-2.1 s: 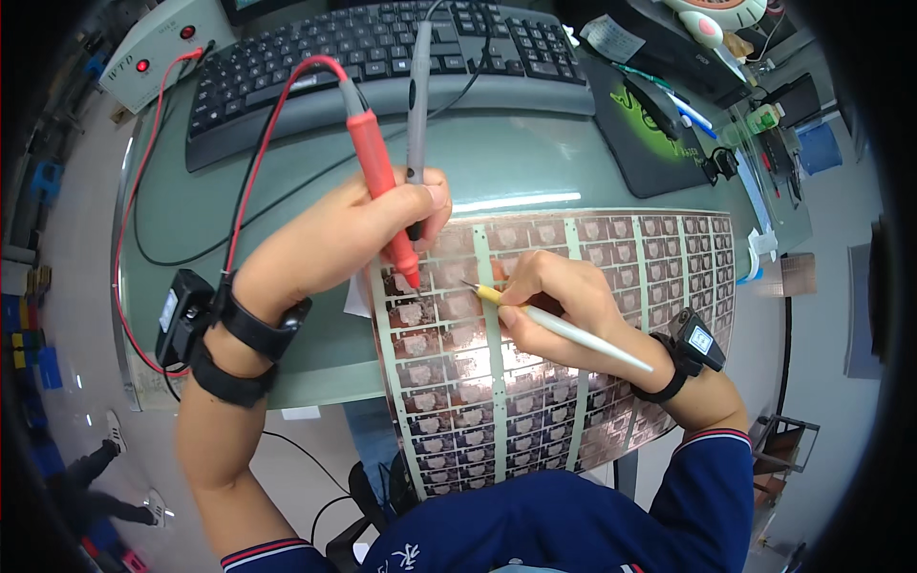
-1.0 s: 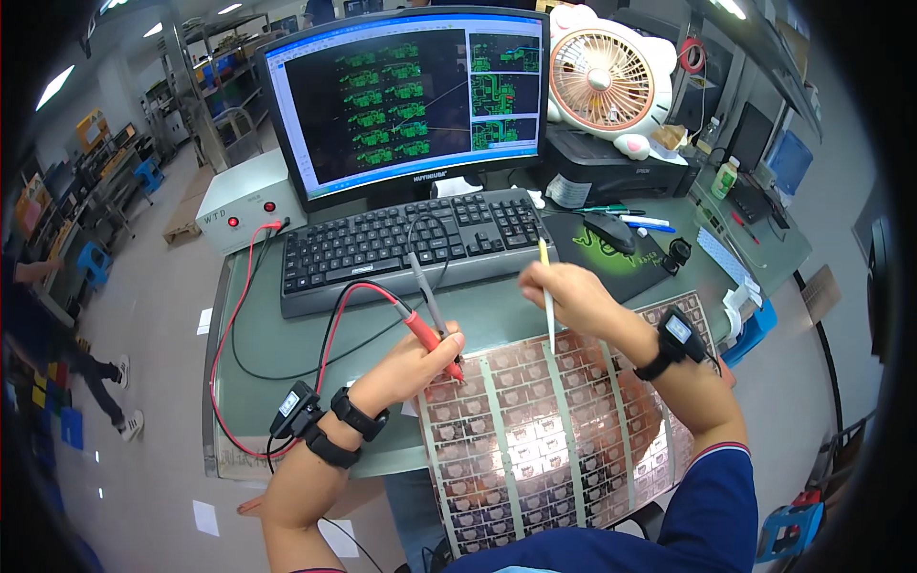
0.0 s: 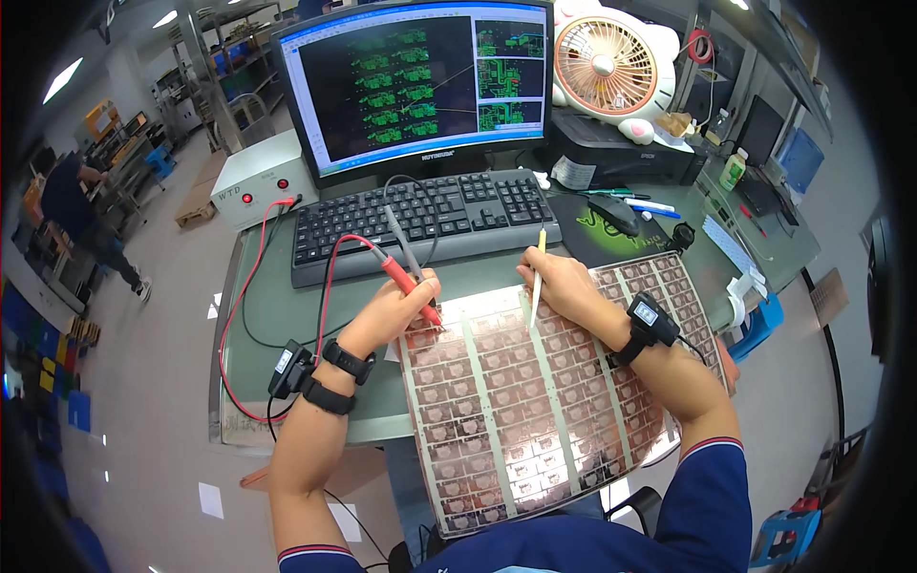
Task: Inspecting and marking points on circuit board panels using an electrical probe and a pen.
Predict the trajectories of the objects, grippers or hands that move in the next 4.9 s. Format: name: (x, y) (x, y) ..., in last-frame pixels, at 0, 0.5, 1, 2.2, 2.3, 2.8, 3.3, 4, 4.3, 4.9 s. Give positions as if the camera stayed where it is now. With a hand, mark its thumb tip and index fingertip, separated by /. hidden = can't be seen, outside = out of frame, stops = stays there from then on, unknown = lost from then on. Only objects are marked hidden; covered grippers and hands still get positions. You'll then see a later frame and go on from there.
red and grey test probes: (410, 276) (420, 274) (433, 249) (434, 244) (436, 241) (413, 269) (417, 277) (412, 279) (384, 270) (397, 295)
white pen tool with yellow tip: (537, 279) (546, 279) (560, 263) (553, 267) (557, 266) (536, 273) (541, 278) (543, 280) stops
left hand: (436, 281)/(430, 304) (448, 279)/(439, 300) (456, 272)/(457, 295) (452, 277)/(457, 294) (456, 277)/(462, 289) (440, 279)/(436, 298) (446, 281)/(439, 301) (443, 281)/(432, 304) (415, 260)/(420, 283) (437, 309)/(436, 317)
right hand: (521, 270)/(531, 266) (529, 269)/(538, 266) (549, 248)/(548, 247) (534, 254)/(539, 249) (539, 255)/(543, 248) (523, 265)/(528, 261) (527, 272)/(537, 267) (527, 271)/(537, 268) (532, 258)/(541, 256) (530, 266)/(540, 263)

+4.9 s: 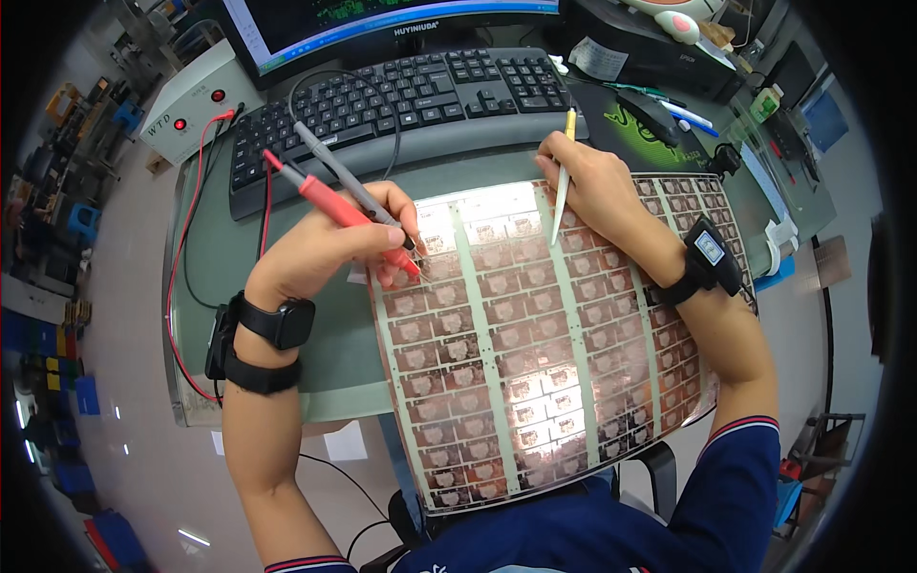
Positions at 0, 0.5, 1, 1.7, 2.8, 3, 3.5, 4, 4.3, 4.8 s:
red and grey test probes: (348, 205) (363, 217) (363, 238) (367, 236) (377, 228) (382, 229) (388, 232) (390, 233) (391, 230) (392, 224)
white pen tool with yellow tip: (563, 175) (566, 175) (566, 178) (568, 180) (595, 324) (564, 342) (540, 359) (552, 360) (553, 360) (552, 353)
left hand: (406, 221)/(408, 233) (408, 257)/(404, 247) (414, 291)/(409, 260) (417, 286)/(411, 261) (427, 272)/(417, 262) (411, 211)/(411, 255) (406, 208)/(412, 260) (404, 210)/(415, 260) (406, 207)/(414, 257) (407, 206)/(415, 252)
right hand: (539, 162)/(553, 159) (540, 161)/(554, 158) (539, 162)/(554, 158) (541, 163)/(555, 161) (528, 332)/(513, 308) (503, 350)/(503, 326) (482, 357)/(496, 337) (494, 356)/(506, 341) stops

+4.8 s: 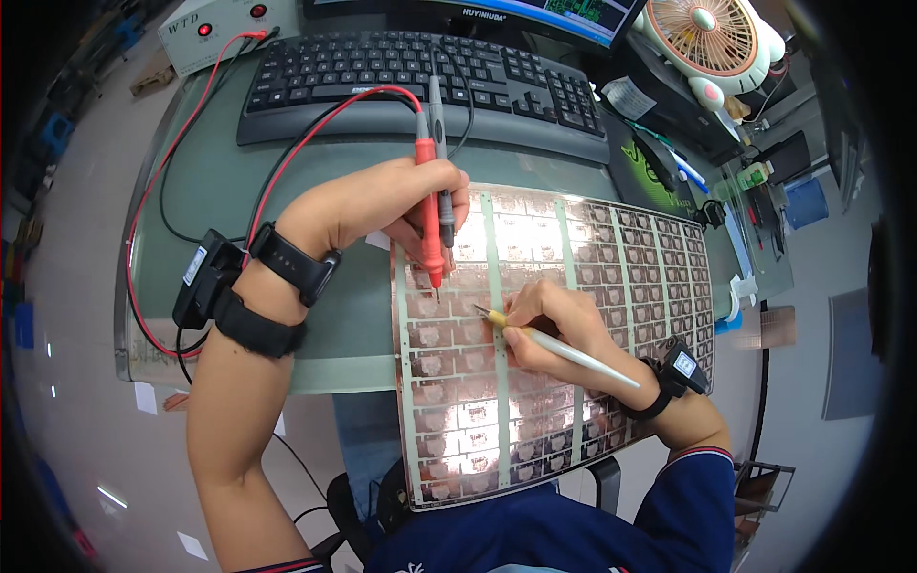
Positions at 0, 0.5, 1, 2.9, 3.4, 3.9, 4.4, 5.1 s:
red and grey test probes: (434, 193) (437, 211) (430, 201) (258, 139) (409, 207) (415, 211) (408, 209) (403, 205)
white pen tool with yellow tip: (560, 348) (566, 325) (618, 393) (606, 459) (656, 228) (633, 205) (731, 254) (674, 369)
copper circuit board panel: (556, 341) (556, 341) (595, 340) (473, 301) (477, 301) (477, 301) (477, 301) (507, 311)
small white paper slip: (378, 239) (378, 239) (378, 239) (378, 239) (378, 239) (646, 199) (784, 275) hidden
left hand: (455, 180)/(449, 227) (460, 196)/(455, 232) (454, 179)/(450, 223) (269, 79)/(297, 128) (436, 165)/(437, 209) (436, 166)/(435, 216) (431, 165)/(428, 216) (427, 161)/(428, 211)
right hand: (507, 337)/(518, 325) (513, 320)/(518, 306) (578, 395)/(577, 363) (584, 452)/(565, 452) (643, 224)/(655, 194) (619, 206)/(630, 184) (725, 241)/(736, 228) (664, 350)/(664, 350)

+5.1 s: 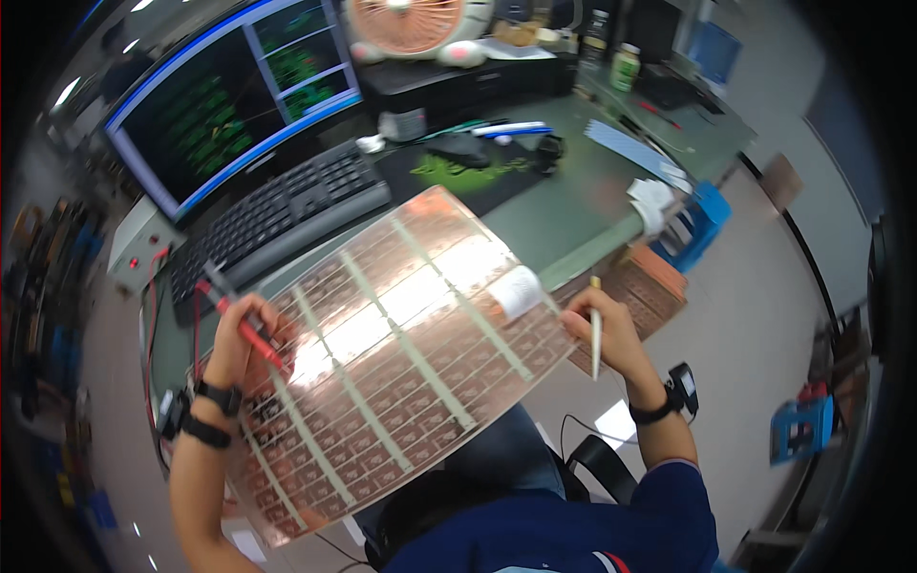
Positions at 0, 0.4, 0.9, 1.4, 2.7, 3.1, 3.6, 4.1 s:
red and grey test probes: (246, 327) (155, 281) (270, 362) (262, 365) (396, 366) (245, 289) (217, 321) (140, 374)
white pen tool with yellow tip: (595, 328) (605, 322) (563, 308) (573, 296) (476, 303) (522, 330) (516, 321) (521, 280)
copper circuit board panel: (390, 358) (362, 377) (384, 360) stops
white printed paper label: (516, 291) (516, 291) (516, 291) (524, 293) (456, 355) (534, 353) (531, 357) (530, 349)
left hand: (246, 295)/(265, 322) (147, 236)/(164, 263) (268, 326)/(289, 352) (259, 332)/(279, 358) (435, 353)/(435, 362) (266, 290)/(280, 304) (223, 295)/(243, 306) (124, 343)/(134, 344)
right hand: (566, 317)/(572, 316) (577, 307)/(581, 304) (536, 316)/(551, 304) (538, 307)/(557, 292) (453, 322)/(458, 301) (514, 333)/(511, 334) (520, 332)/(514, 331) (503, 305)/(509, 285)

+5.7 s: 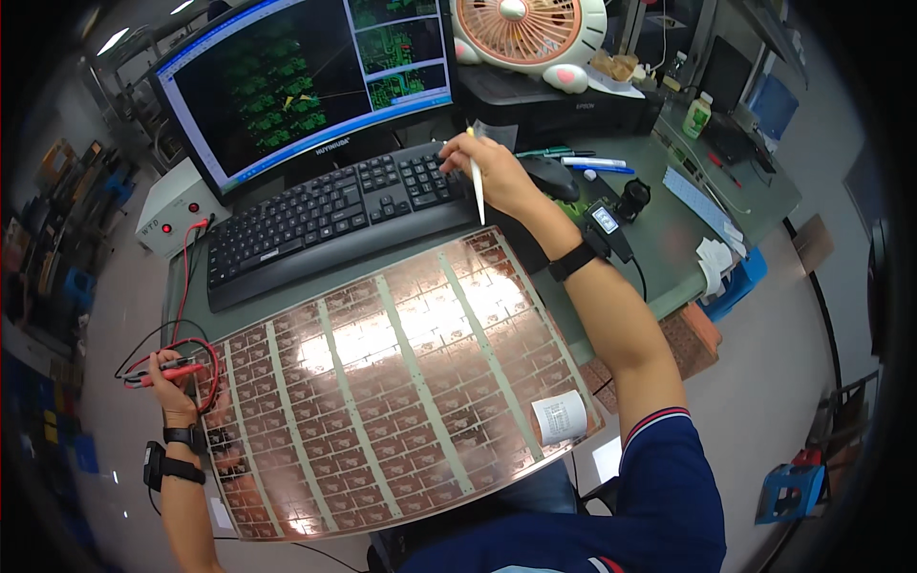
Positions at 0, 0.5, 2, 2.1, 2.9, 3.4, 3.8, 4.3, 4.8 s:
white pen tool with yellow tip: (476, 176) (434, 178) (437, 191) (439, 181) (416, 174) (444, 173) (368, 191) (457, 149) (450, 171)
right hand: (451, 156)/(446, 153) (413, 164)/(415, 162) (414, 176)/(416, 171) (422, 161)/(425, 158) (398, 172)/(399, 158) (423, 153)/(424, 150) (354, 183)/(352, 178) (431, 135)/(434, 136) (433, 163)/(436, 160)

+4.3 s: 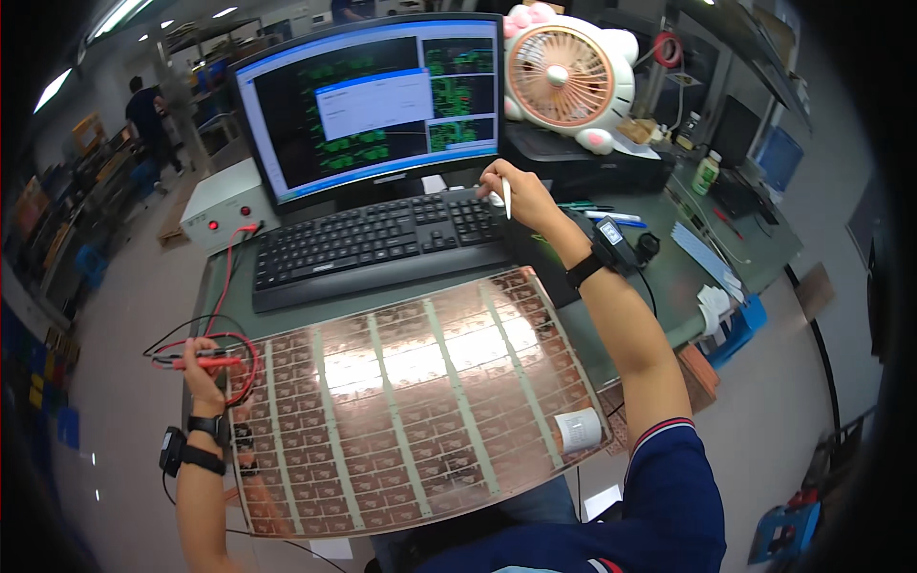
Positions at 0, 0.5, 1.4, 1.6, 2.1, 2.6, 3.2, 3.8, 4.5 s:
red and grey test probes: (198, 360) (201, 357) (202, 354) (200, 336) (322, 284) (324, 282) (335, 299) (323, 312) (330, 310)
white pen tool with yellow tip: (506, 195) (495, 213) (527, 249) (532, 244) (526, 247) (528, 246) (530, 245) (518, 248) (537, 251)
left hand: (186, 336)/(207, 350) (186, 333)/(208, 346) (193, 331)/(215, 345) (184, 314)/(210, 322) (326, 259)/(352, 269) (326, 255)/(352, 264) (337, 270)/(368, 295) (321, 283)/(353, 305) (331, 277)/(361, 302)
right hand: (485, 179)/(486, 180) (482, 204)/(484, 202) (513, 232)/(511, 218) (518, 230)/(518, 211) (516, 234)/(515, 213) (518, 233)/(517, 211) (519, 232)/(519, 210) (506, 227)/(507, 213) (522, 226)/(516, 224)

